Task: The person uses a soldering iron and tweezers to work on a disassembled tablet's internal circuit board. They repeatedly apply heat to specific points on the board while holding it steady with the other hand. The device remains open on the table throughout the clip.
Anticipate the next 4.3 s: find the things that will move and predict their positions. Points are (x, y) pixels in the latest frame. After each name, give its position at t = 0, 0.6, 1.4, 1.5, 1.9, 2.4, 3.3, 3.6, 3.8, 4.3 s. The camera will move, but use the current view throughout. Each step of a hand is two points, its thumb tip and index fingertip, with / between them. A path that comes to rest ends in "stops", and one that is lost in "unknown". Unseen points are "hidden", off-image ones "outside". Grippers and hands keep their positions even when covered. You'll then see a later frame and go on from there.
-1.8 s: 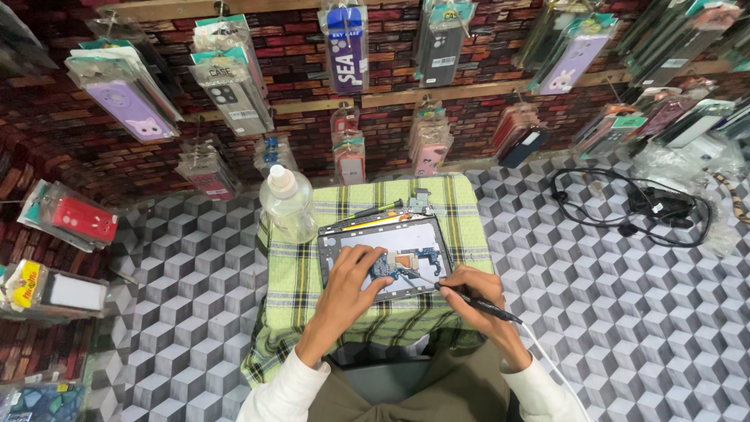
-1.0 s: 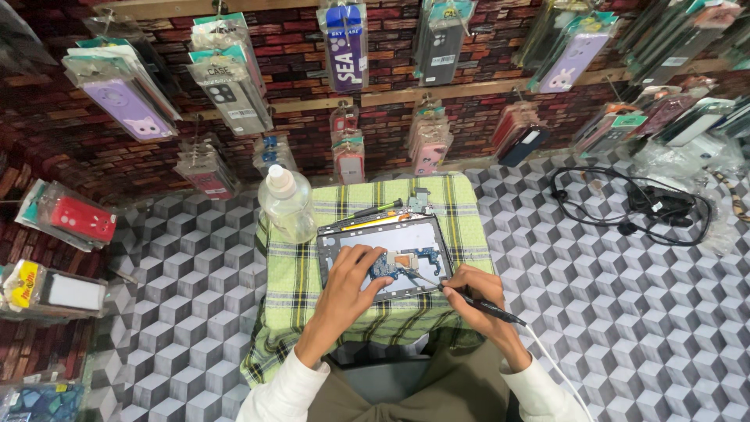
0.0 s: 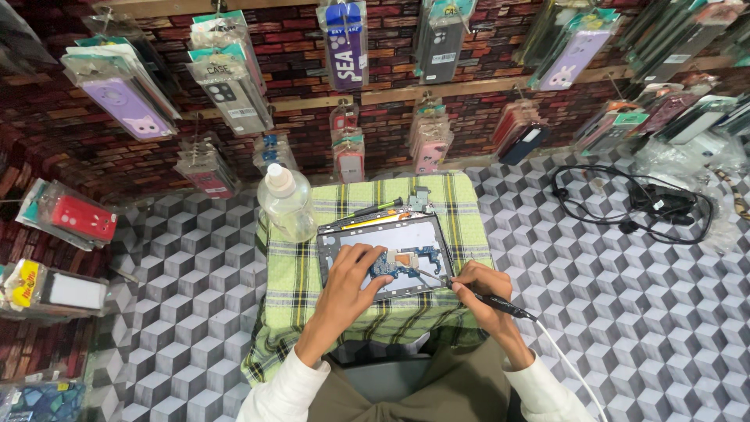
black soldering iron with white cord: (476, 295) (477, 295) (474, 295) (474, 294) (477, 291) (472, 292) (459, 300) stops
right hand: (456, 285)/(457, 283) (458, 284)/(458, 282) (456, 281)/(455, 278) (456, 281)/(456, 278) (459, 278)/(461, 276) (454, 280)/(455, 273) (440, 292)/(440, 283) stops

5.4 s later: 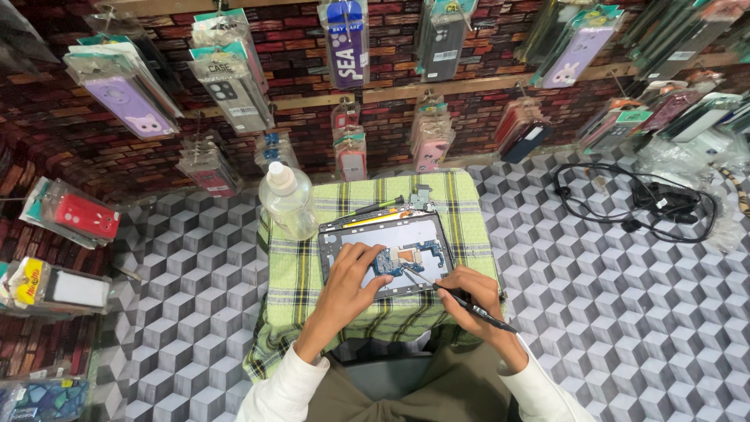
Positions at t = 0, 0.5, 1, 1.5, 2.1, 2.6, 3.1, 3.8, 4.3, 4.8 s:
black soldering iron with white cord: (461, 300) (464, 298) (472, 296) stops
right hand: (440, 290)/(442, 284) (446, 288)/(449, 283) (454, 287)/(456, 285) (457, 283)/(460, 284) stops

